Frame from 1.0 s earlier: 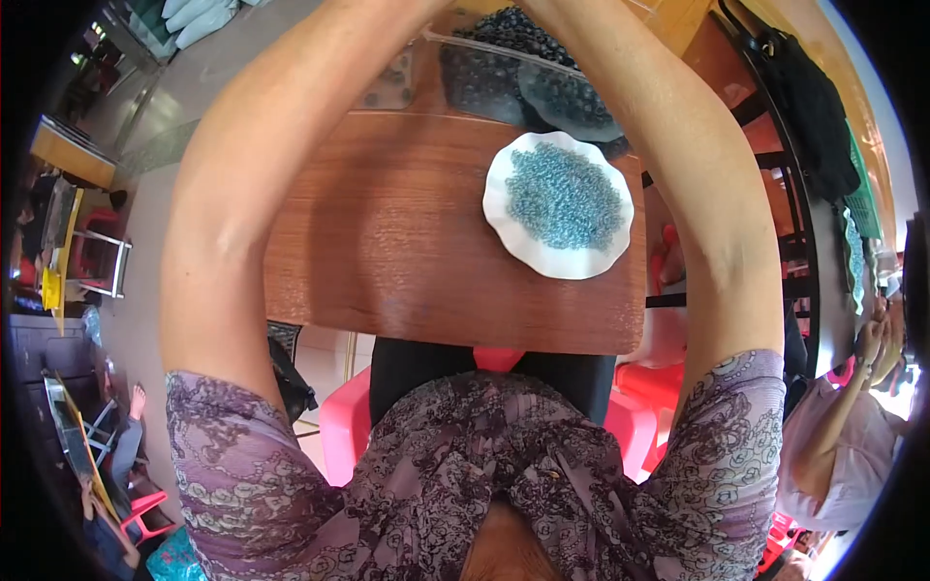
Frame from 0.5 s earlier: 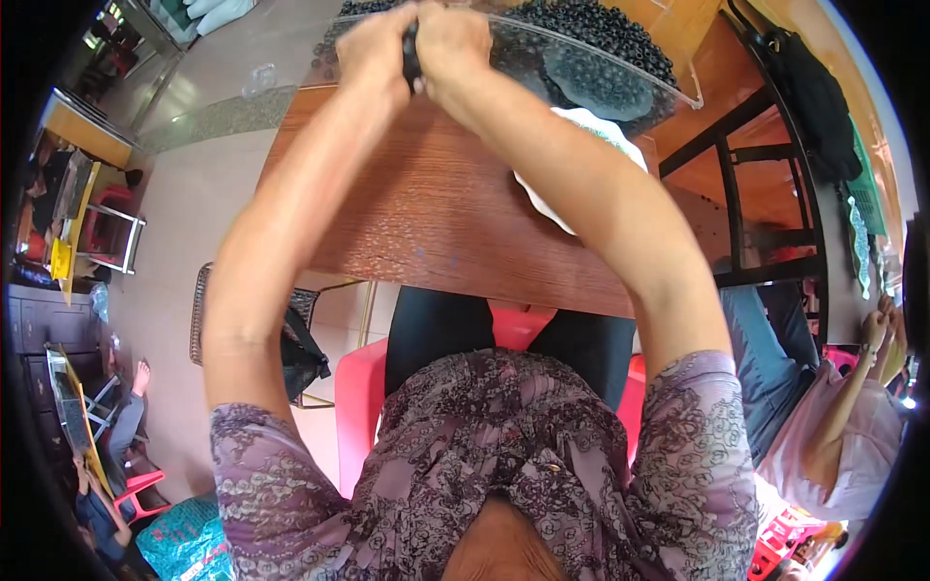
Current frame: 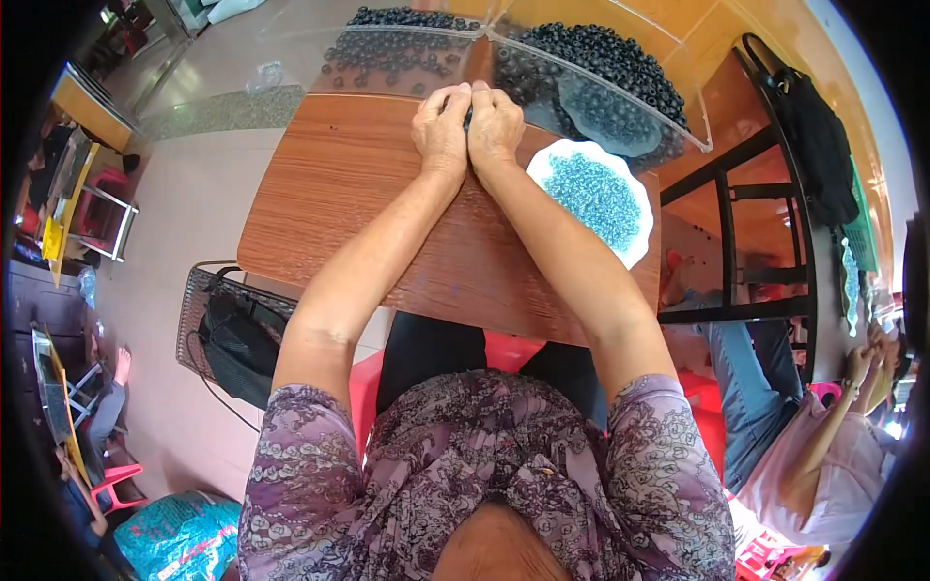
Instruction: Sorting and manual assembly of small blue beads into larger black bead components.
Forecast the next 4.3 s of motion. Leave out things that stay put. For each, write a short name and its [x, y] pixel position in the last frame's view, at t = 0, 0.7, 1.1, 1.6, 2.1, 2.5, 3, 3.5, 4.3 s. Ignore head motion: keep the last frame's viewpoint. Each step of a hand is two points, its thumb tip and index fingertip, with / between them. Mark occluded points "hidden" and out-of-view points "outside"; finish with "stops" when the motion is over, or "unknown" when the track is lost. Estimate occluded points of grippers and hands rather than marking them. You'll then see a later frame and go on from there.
handful of black beads: [468, 122] hidden hidden [472, 102] [465, 112] [468, 119] [462, 129] [456, 130] [451, 137]
left hand: [465, 89]/[464, 89] [476, 99]/[476, 97] [472, 102]/[474, 99] [465, 106]/[465, 95] [456, 105]/[451, 81] [438, 96]/[431, 87] [417, 90]/[426, 87] [418, 92]/[420, 92] [473, 203]/[437, 111]
right hand: [477, 83]/[476, 96] [490, 94]/[486, 97] [488, 97]/[484, 91] [483, 104]/[481, 96] [475, 113]/[472, 102] [487, 116]/[484, 98] [493, 117]/[489, 96] [492, 121]/[491, 98] [463, 111]/[468, 96]

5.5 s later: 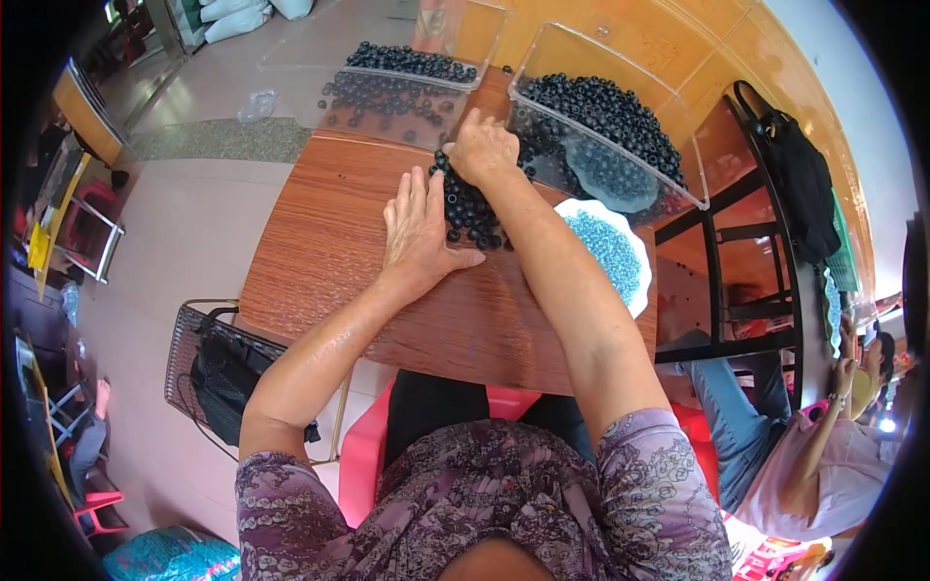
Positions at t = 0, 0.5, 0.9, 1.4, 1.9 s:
right hand: [451, 142]/[478, 131] [456, 148]/[469, 147] [457, 163]/[477, 166] [460, 158]/[478, 160] [470, 169]/[473, 162]

